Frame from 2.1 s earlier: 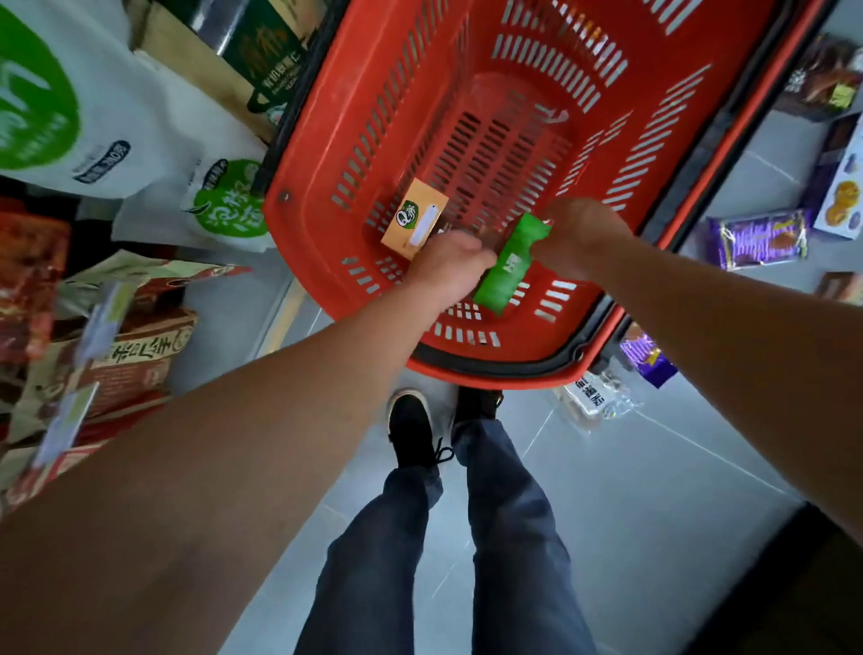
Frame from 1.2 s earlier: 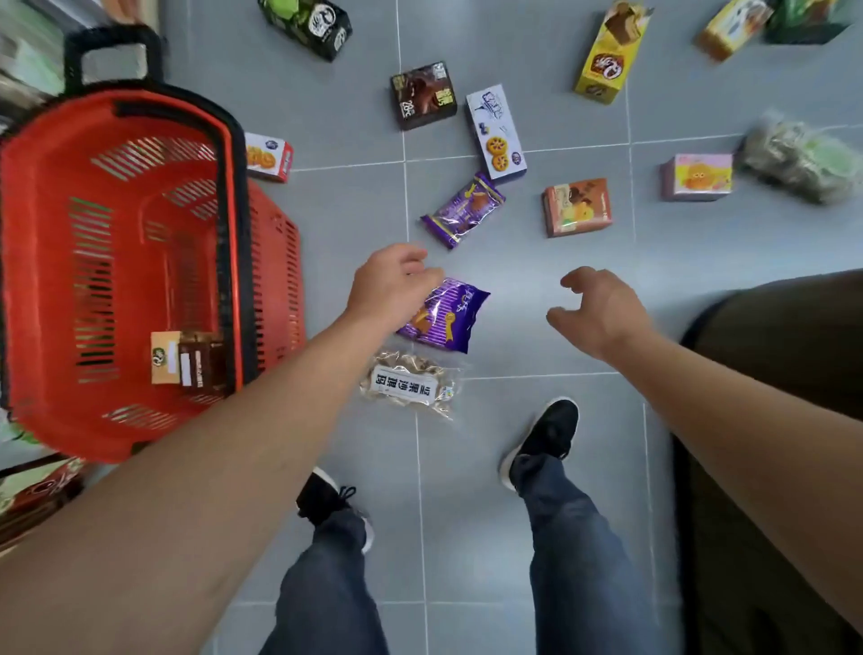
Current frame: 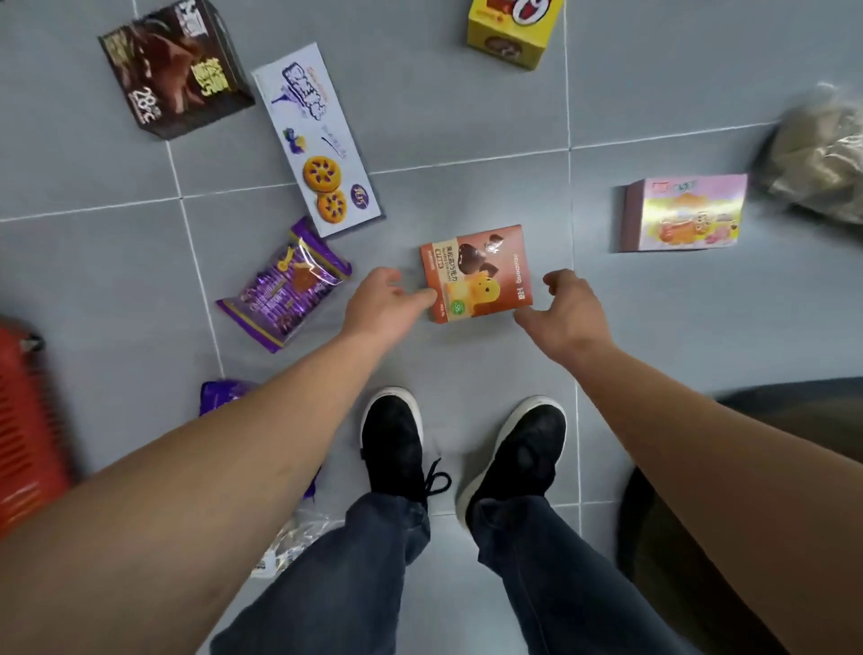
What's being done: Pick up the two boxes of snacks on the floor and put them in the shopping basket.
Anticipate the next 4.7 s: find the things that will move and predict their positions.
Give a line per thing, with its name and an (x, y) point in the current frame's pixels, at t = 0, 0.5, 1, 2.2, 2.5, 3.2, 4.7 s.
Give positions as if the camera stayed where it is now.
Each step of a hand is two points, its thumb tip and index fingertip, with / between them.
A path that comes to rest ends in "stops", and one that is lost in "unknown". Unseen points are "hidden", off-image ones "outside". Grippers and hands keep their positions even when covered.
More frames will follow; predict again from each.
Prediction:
orange chocolate snack box: (476, 274) (483, 274) (554, 244) (515, 252) (457, 263) hidden outside
pink snack box: (685, 212) (685, 212) (685, 212) (638, 296) (650, 341) hidden outside
left hand: (442, 289)/(406, 277) (461, 291)/(453, 279) (529, 252)/(518, 250) (501, 266)/(479, 253) (433, 295)/(417, 275) unknown
right hand: (521, 308)/(545, 279) (513, 297)/(522, 279) (617, 264)/(651, 246) (646, 300)/(674, 306) (679, 354)/(725, 360) unknown

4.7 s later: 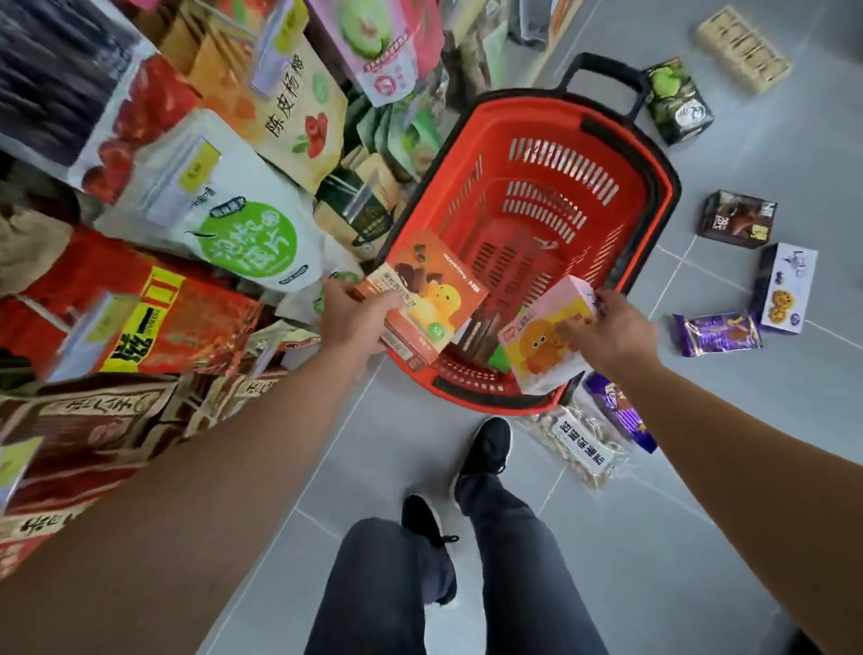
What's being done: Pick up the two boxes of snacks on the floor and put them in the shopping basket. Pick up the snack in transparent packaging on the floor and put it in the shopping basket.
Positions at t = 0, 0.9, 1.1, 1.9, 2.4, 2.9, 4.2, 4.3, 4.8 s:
orange chocolate snack box: (423, 296) (489, 313) (478, 313) (499, 325) (494, 331) stops
pink snack box: (549, 335) (527, 327) (524, 327) (518, 337) (514, 345) (514, 344) (521, 343) stops
left hand: (401, 299)/(372, 291) (484, 340)/(466, 314) (474, 339)/(454, 312) (494, 333)/(479, 343) (479, 348)/(482, 352) (499, 344)/(508, 336) (647, 464)/(640, 447) (635, 460)/(628, 443) (573, 419)/(554, 402)
right hand: (561, 321)/(588, 300) (528, 307)/(545, 303) (527, 310)/(543, 303) (519, 309)/(534, 307) (512, 312)/(529, 315) (517, 327)/(535, 303) (696, 532)/(707, 522) (682, 527)/(692, 517) (609, 468)/(626, 476)

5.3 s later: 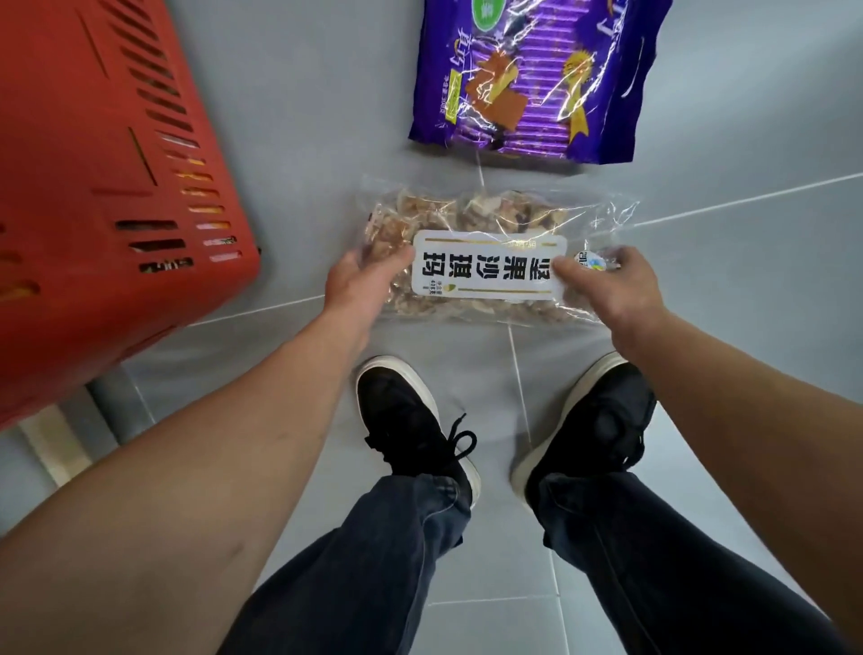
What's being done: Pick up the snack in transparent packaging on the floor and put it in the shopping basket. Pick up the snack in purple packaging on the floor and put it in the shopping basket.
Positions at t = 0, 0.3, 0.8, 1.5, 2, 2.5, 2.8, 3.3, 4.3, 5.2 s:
transparent snack bag with white label: (488, 259) (554, 293) hidden hidden hidden hidden outside outside outside outside
left hand: (415, 250)/(392, 249) (442, 273)/(416, 268) unknown
right hand: (549, 264)/(585, 259) (642, 290)/(685, 285) unknown

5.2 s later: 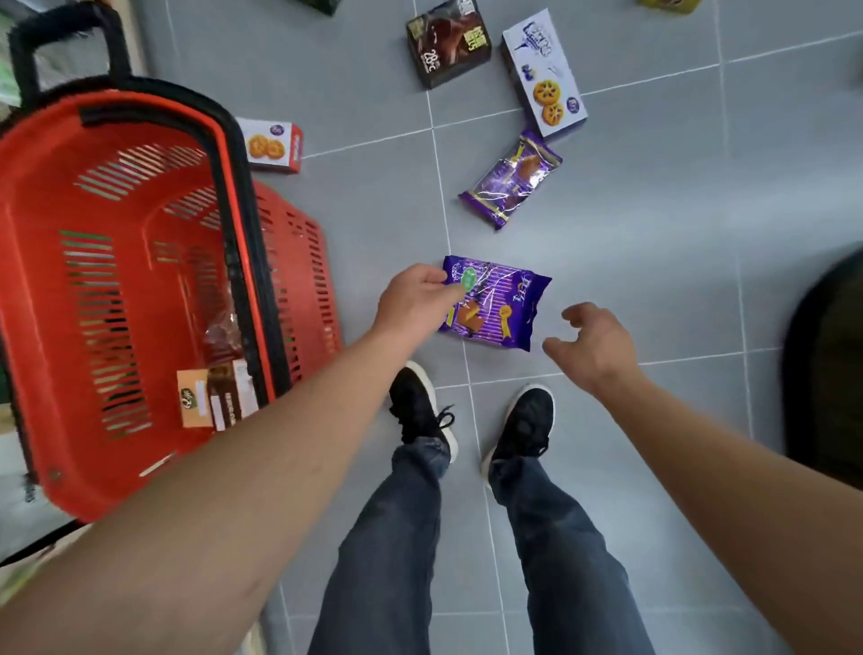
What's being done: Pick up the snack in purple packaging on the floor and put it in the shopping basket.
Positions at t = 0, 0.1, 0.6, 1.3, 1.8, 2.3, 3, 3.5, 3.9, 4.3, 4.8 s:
large purple snack bag: (492, 303) (492, 303) (492, 303) (493, 303) (512, 290) (435, 264) outside (87, 277) (199, 271) (223, 280) (205, 273)
left hand: (466, 288)/(453, 279) (467, 290)/(455, 279) (457, 293)/(439, 282) (460, 305)/(455, 302) (464, 294)/(461, 290) (358, 289)/(357, 282) outside (94, 334)/(106, 332) (206, 303)/(226, 307) (245, 303)/(249, 303) (188, 307)/(205, 310)
right hand: (544, 338)/(564, 314) (544, 338)/(562, 317) (519, 322)/(544, 312) (516, 308)/(520, 303) (552, 293)/(555, 288) (502, 243)/(511, 237) outside (84, 232)/(98, 225) (205, 244)/(209, 241) (239, 267)/(236, 262) (186, 260)/(190, 252)

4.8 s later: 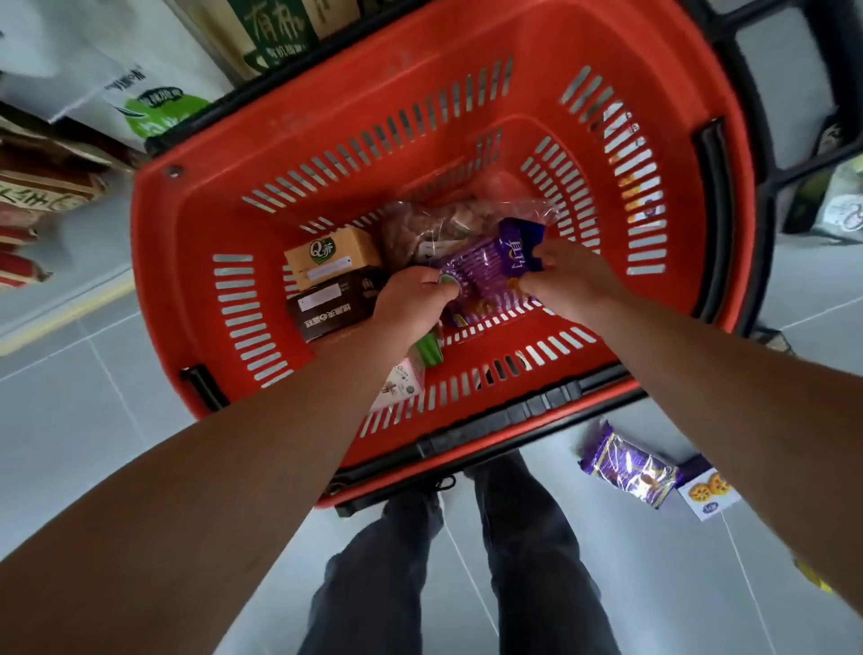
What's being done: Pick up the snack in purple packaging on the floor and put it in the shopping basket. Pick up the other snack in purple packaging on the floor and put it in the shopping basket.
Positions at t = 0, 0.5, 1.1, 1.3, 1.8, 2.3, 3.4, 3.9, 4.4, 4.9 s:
small purple biscuit pack with gold stripes: (628, 466) (628, 466) (628, 466) (628, 466) (628, 466) (653, 484) (821, 555) (495, 310) (479, 222) (478, 194)
left hand: (458, 284)/(456, 296) (599, 460)/(571, 407) (802, 613)/(749, 554) (742, 567)/(733, 556) (629, 467)/(614, 455) (624, 470)/(630, 458) (687, 555)/(682, 549) (413, 361)/(398, 323) (442, 251)/(417, 228) (462, 207)/(441, 199)
right hand: (521, 279)/(525, 262) (671, 464)/(677, 424) (823, 640)/(816, 614) (776, 609)/(774, 588) (663, 503)/(671, 501) (682, 505)/(684, 501) outside (587, 313)/(617, 296) (504, 198)/(526, 207) (498, 192)/(509, 175)

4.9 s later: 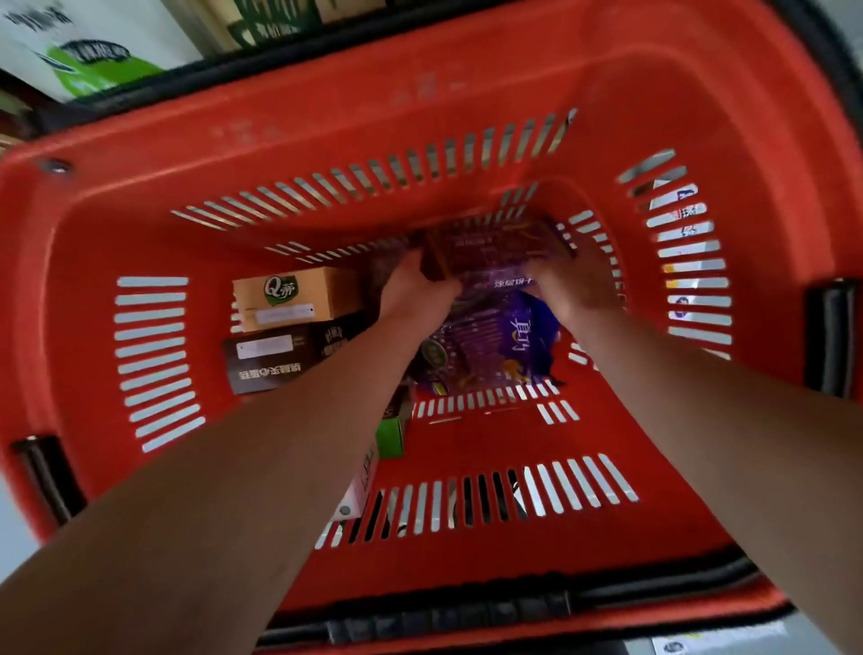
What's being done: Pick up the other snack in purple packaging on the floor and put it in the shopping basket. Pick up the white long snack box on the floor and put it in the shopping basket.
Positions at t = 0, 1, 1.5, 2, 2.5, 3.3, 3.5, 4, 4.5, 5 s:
small purple biscuit pack with gold stripes: (491, 257) (496, 294) (496, 294) (496, 294) (496, 294) (496, 294) (496, 294) (496, 294) (496, 294) hidden
long white and purple cookie box: (719, 639) (719, 639) (719, 639) (719, 639) (719, 639) (721, 648) outside outside outside hidden
left hand: (467, 274)/(444, 254) outside outside outside outside (751, 625)/(745, 599) outside/(772, 639) outside outside outside
right hand: (516, 266)/(533, 244) outside outside outside outside outside outside outside outside unknown

